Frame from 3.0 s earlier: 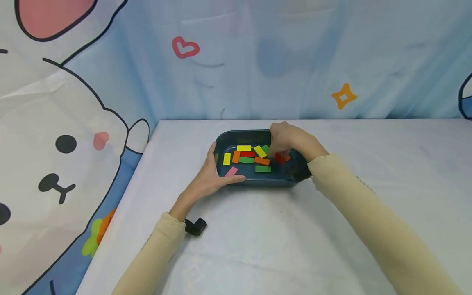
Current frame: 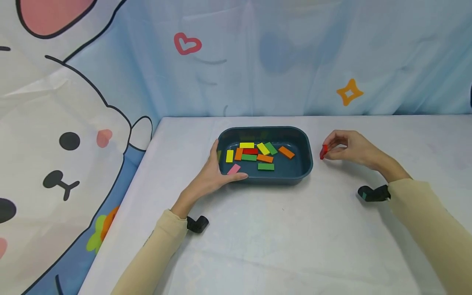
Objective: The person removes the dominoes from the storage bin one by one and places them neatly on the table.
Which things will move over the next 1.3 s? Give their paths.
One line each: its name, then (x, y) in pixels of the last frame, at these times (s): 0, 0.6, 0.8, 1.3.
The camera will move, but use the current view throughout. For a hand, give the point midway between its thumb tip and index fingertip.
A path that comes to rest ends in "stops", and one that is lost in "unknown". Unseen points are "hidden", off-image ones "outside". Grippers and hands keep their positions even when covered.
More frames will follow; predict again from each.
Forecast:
right hand: (335, 151) (339, 149) (343, 142) (310, 131)

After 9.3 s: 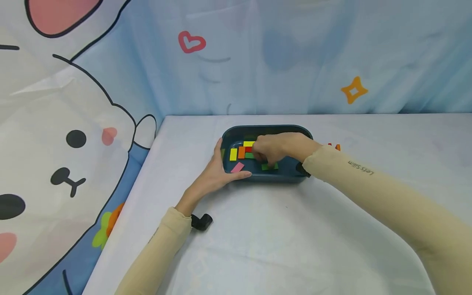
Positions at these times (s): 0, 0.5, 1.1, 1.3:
green domino: (270, 166) (269, 166) (265, 164) (263, 158)

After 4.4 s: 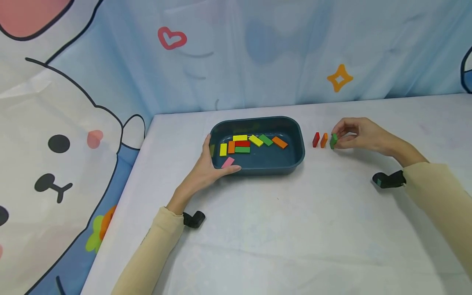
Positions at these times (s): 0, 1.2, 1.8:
right hand: (344, 141) (344, 143) (364, 125)

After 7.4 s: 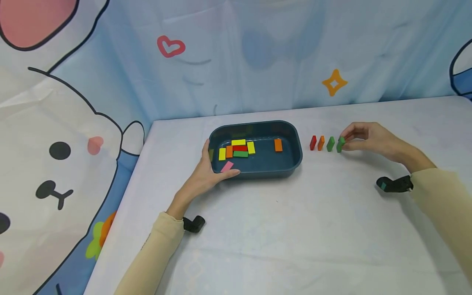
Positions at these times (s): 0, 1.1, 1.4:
right hand: (351, 142) (356, 145) (365, 140)

